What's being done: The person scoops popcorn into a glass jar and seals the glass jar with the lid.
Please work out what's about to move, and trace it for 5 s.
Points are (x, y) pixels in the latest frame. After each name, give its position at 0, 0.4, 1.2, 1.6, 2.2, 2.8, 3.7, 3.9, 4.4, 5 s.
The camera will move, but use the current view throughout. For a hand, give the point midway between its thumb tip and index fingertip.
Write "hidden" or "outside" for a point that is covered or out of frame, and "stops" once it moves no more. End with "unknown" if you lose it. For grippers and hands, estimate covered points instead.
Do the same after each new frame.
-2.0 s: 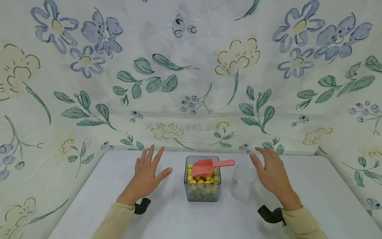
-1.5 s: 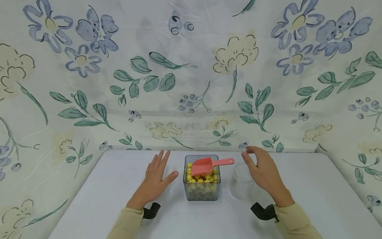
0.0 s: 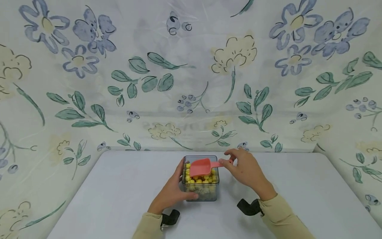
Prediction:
right hand: (212, 157) (211, 160) (215, 156) (214, 156) (205, 158) (199, 166) (200, 167) (198, 171) (199, 163) (197, 162)

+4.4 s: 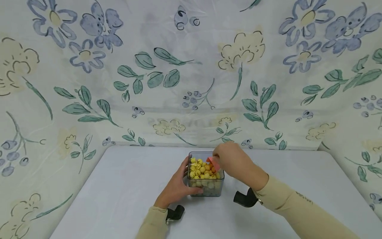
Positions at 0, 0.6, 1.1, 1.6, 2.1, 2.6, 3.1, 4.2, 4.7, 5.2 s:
right hand: (204, 160) (202, 158) (207, 156) (210, 157) (211, 156) (214, 156) (213, 157) (210, 158) (216, 154) (215, 152)

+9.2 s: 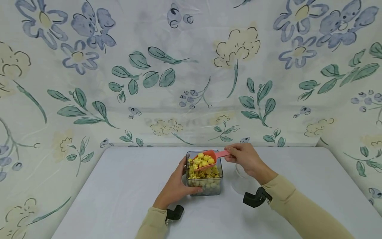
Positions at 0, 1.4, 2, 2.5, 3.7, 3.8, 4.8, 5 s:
pink plastic scoop: (211, 158) (218, 156) (224, 156) (231, 156) (252, 159) (253, 159) (263, 161) (263, 161)
scoopful of yellow popcorn: (204, 161) (210, 158) (215, 158) (222, 158) (242, 160) (243, 160) (254, 161) (254, 162)
right hand: (216, 148) (225, 148) (233, 148) (240, 149) (262, 153) (263, 153) (274, 156) (274, 156)

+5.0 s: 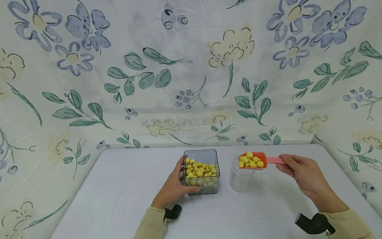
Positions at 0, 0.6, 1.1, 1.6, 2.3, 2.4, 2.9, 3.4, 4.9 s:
pink plastic scoop: (260, 160) (261, 161) (262, 160) (263, 160) (264, 158) (264, 158) (266, 157) (266, 157) (256, 153)
scoopful of yellow popcorn: (251, 161) (252, 162) (254, 162) (255, 161) (254, 159) (252, 160) (238, 181) stops
right hand: (270, 155) (271, 155) (273, 154) (273, 152) (273, 149) (274, 149) (274, 147) (274, 147) (265, 144)

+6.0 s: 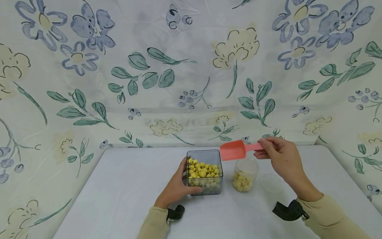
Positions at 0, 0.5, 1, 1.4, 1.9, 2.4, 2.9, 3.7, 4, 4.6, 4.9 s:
pink plastic scoop: (239, 149) (232, 149) (222, 151) (219, 154) (215, 158) (214, 159) (207, 161) (213, 164) (212, 165) stops
right hand: (248, 141) (239, 140) (226, 142) (218, 147) (209, 151) (204, 155) (201, 159) (206, 154) (209, 154) (209, 155) (206, 156)

